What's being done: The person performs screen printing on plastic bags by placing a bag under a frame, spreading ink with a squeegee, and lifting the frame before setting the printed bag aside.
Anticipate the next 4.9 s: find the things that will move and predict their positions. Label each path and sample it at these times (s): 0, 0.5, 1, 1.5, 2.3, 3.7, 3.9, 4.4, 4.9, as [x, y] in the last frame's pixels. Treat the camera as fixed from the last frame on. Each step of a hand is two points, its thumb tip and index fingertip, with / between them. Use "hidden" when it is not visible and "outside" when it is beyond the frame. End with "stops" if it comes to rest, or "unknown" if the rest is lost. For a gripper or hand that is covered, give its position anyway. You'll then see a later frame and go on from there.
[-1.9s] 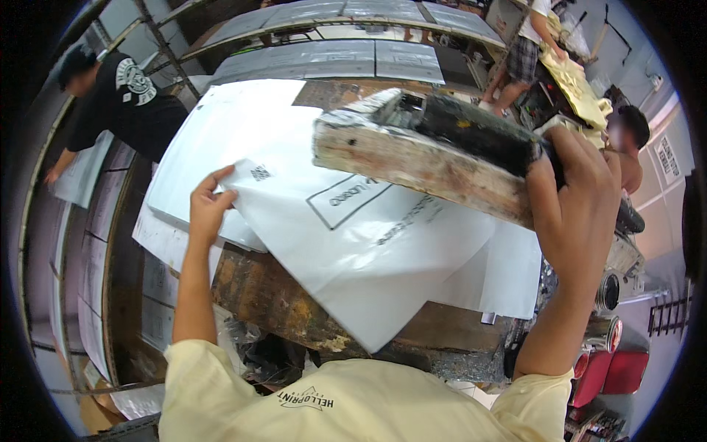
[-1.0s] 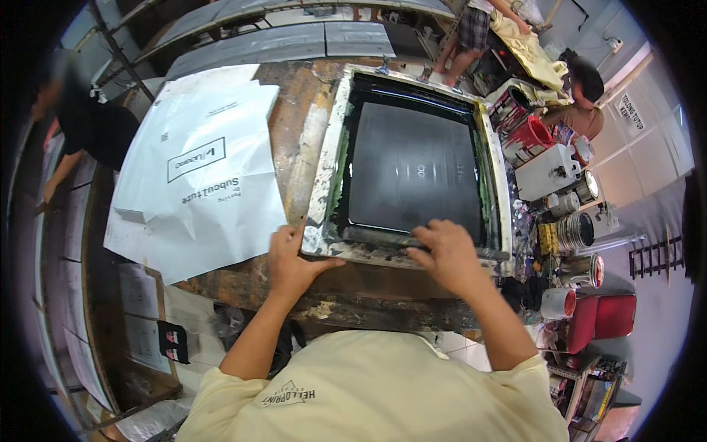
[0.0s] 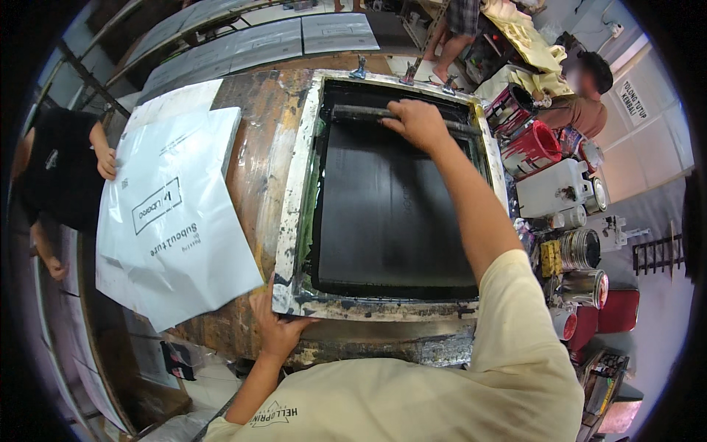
wooden screen printing frame: [392, 193] [398, 200] [417, 218] [395, 100] [366, 139] [394, 199] [393, 197] [402, 201] [423, 220]
black ink-stained squeegee: [407, 119] [408, 287] [473, 182] [489, 43] hidden [404, 122] [407, 111] [407, 284] [473, 195]
white plastic bag: [396, 255] [396, 255] [396, 255] [404, 215] [206, 229] [185, 211] stops
left hand: [319, 319]/[277, 277] [317, 303]/[279, 267] [346, 293]/[301, 244] [353, 264]/[331, 230] [103, 201]/[104, 177] [313, 322]/[273, 274] [318, 324]/[269, 276] [310, 305]/[274, 268] [346, 297]/[301, 251]
right hand: [383, 121]/[394, 113] [387, 293]/[400, 278] [453, 181]/[478, 151] [505, 43]/[524, 77] [481, 92]/[493, 123] [380, 123]/[388, 111] [380, 112]/[392, 104] [378, 292]/[397, 277] [421, 195]/[476, 190]

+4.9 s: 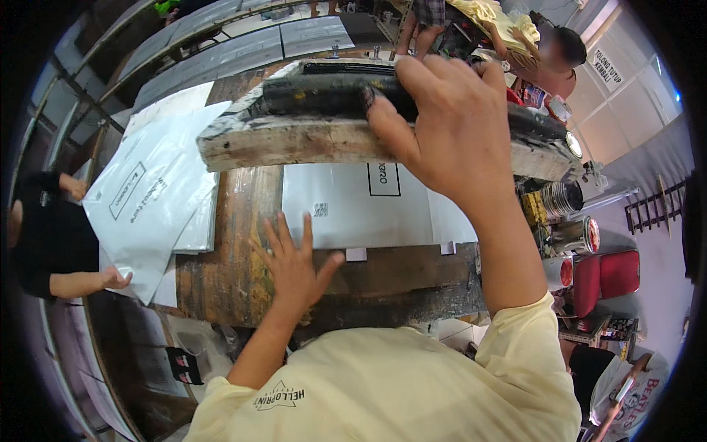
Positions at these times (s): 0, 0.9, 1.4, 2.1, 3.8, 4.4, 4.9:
wooden screen printing frame: [376, 124] [329, 57] [367, 88] [373, 160] [411, 121] [374, 75] [342, 64]
black ink-stained squeegee: [409, 99] [381, 13] [419, 51] [386, 235] [437, 127] [419, 55] [409, 31]
white plastic bag: [370, 201] [310, 181] [192, 195] [187, 188] stops
white plastic bag: hidden [377, 194] [377, 194] [377, 194] [377, 194] [377, 194] [371, 170]
left hand: [338, 254]/[293, 213] [187, 202]/[179, 177] [117, 172]/[102, 149] [315, 278]/[276, 232] [322, 240]/[272, 199] [355, 268]/[305, 232] [331, 203]/[326, 179]
right hand: [369, 104]/[412, 98] [374, 10]/[408, 3] [386, 54]/[420, 41] [374, 254]/[370, 226] [382, 128]/[410, 111] [393, 53]/[425, 52] [404, 29]/[423, 18]

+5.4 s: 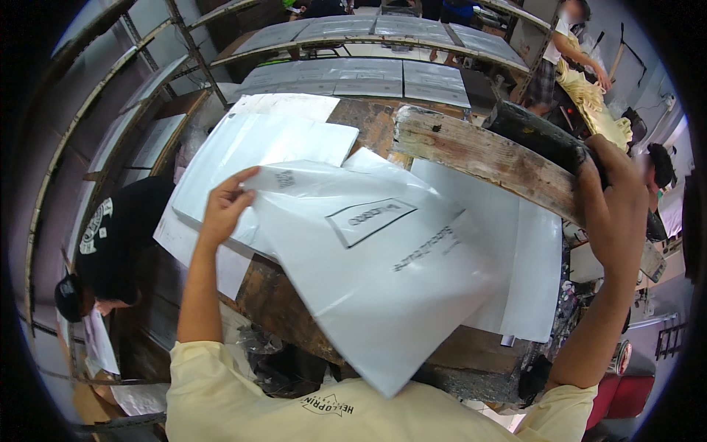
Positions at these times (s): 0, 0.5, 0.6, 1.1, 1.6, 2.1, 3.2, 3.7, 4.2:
wooden screen printing frame: [503, 160] [498, 173] [497, 171] [502, 185] [488, 246] [472, 242] [478, 239] [500, 228] [508, 171]
black ink-stained squeegee: [574, 155] [572, 160] [570, 163] [563, 172] [488, 310] [472, 286] [476, 310] [547, 253] [566, 158]
white plastic bag: [376, 260] [253, 241] [249, 233] [250, 210] stops
white plastic bag: [514, 260] [514, 260] [514, 260] [514, 260] [514, 260] [514, 260] [514, 260] [514, 260] [485, 260]
left hand: [252, 196]/[255, 169] [191, 164]/[200, 141] [191, 155]/[200, 132] [312, 201]/[315, 163] [394, 315]/[373, 276] [379, 331]/[360, 280] [393, 322]/[368, 275] [424, 311]/[392, 257] [436, 296]/[415, 263]
right hand: [583, 165]/[595, 160] [588, 170]/[597, 160] [585, 177]/[596, 166] [573, 179]/[585, 157] [463, 310]/[478, 297] [453, 297]/[462, 273] [458, 311]/[474, 301] [523, 250]/[548, 239] [573, 161]/[583, 148]

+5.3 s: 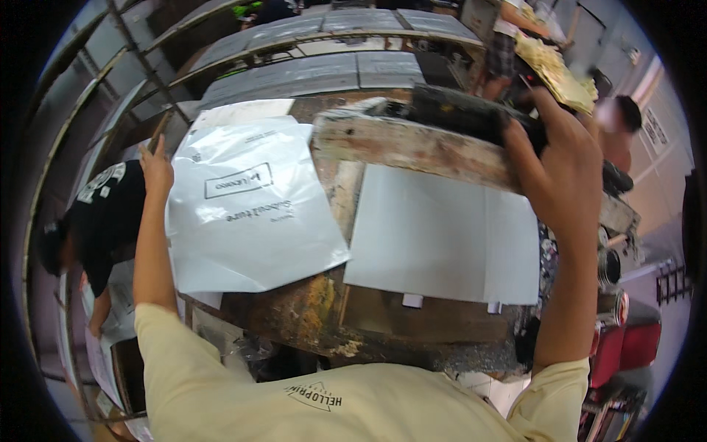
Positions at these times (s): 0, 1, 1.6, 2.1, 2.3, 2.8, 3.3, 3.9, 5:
wooden screen printing frame: [447, 146] [442, 215] [440, 212] [450, 214] [459, 210] [458, 159] [449, 127] [459, 150] [441, 214]
black ink-stained squeegee: [514, 127] [446, 222] [453, 162] [456, 283] [474, 255] [506, 125] [511, 101] [525, 148] [448, 242]
white plastic bag: [444, 234] [444, 234] [444, 234] [444, 234] [444, 234] [444, 234] [432, 217] [268, 206] [245, 190]
left hand: [173, 155]/[169, 131] [365, 318]/[337, 267] [371, 314]/[336, 262] [371, 301]/[339, 255] [367, 271]/[323, 224] [407, 313]/[368, 269] [323, 227]/[318, 208] [175, 185]/[176, 166] [365, 318]/[337, 266]
right hand: [511, 127]/[529, 97] [433, 234]/[435, 212] [435, 164]/[445, 157] [432, 289]/[447, 277] [457, 258]/[477, 245] [503, 126]/[519, 118] [513, 105]/[526, 97] [508, 142]/[530, 141] [433, 254]/[435, 230]

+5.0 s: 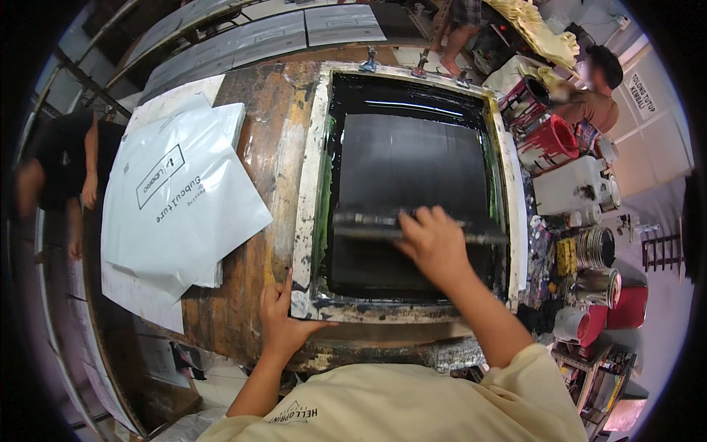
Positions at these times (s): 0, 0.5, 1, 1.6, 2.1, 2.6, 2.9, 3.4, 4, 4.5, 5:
wooden screen printing frame: [409, 193] [406, 190] [411, 194] [431, 207] [421, 114] [391, 97] [408, 117] [417, 209] [409, 195] [403, 195] [410, 200]
black ink-stained squeegee: [420, 230] [424, 103] [427, 288] [515, 210] [550, 55] [535, 52] [534, 93] [447, 286] [415, 210] [422, 109] [423, 291]
white plastic bag: [340, 290] [340, 290] [340, 290] [340, 290] [421, 214] [313, 224] [229, 195] [195, 201] stops
left hand: [333, 323]/[292, 270] [342, 327]/[287, 273] [340, 315]/[290, 268] [358, 315]/[291, 249] [377, 275]/[346, 238] [171, 227]/[160, 193] [122, 204]/[116, 177] [340, 314]/[297, 244] [335, 328]/[289, 271] [340, 331]/[287, 270] [336, 314]/[289, 265]
right hand: [403, 244]/[403, 217] [402, 108]/[413, 100] [409, 291]/[422, 276] [491, 220]/[528, 207] [568, 54]/[571, 65] [563, 72]/[572, 36] [558, 101]/[572, 65] [436, 291]/[445, 260] [402, 223]/[402, 198] [401, 110]/[412, 100] [402, 293]/[415, 279]

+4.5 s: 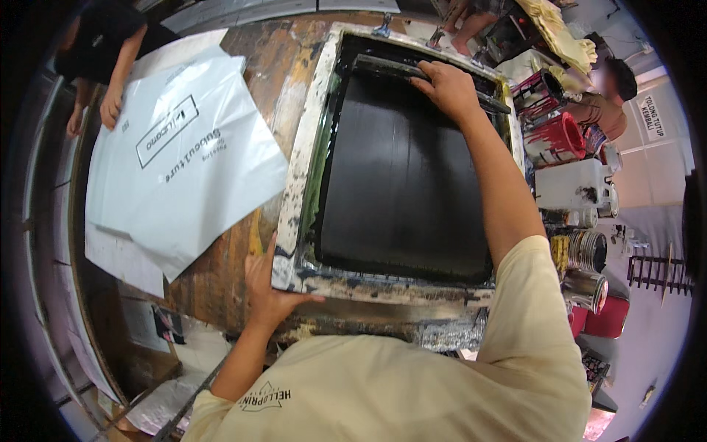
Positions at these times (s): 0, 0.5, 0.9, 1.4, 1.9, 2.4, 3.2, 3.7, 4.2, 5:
wooden screen printing frame: [403, 166] [411, 171] [440, 180] [500, 143] [482, 129] [418, 115] [420, 105] [414, 169] [407, 163] [417, 163]
black ink-stained squeegee: [433, 82] [415, 267] [475, 262] [576, 170] [597, 161] [566, 103] [556, 98] [421, 273] [421, 140] [422, 227]
white plastic bag: [496, 260] [496, 260] [496, 260] [496, 260] [420, 252] [363, 226] [151, 160] stops
left hand: [325, 301]/[275, 233] [322, 283]/[277, 228] [312, 271]/[251, 203] [365, 285]/[323, 234] [380, 257]/[345, 210] [247, 200]/[233, 165] [157, 140]/[142, 100] [319, 282]/[287, 228] [317, 295]/[279, 230] [320, 286]/[275, 232]
right hand: [411, 79]/[424, 71] [393, 267]/[408, 254] [426, 273]/[460, 254] [521, 174]/[571, 162] [549, 136]/[593, 142] [583, 120]/[605, 90] [570, 122]/[603, 84] [402, 285]/[412, 264] [405, 149]/[411, 130] [396, 233]/[412, 220]

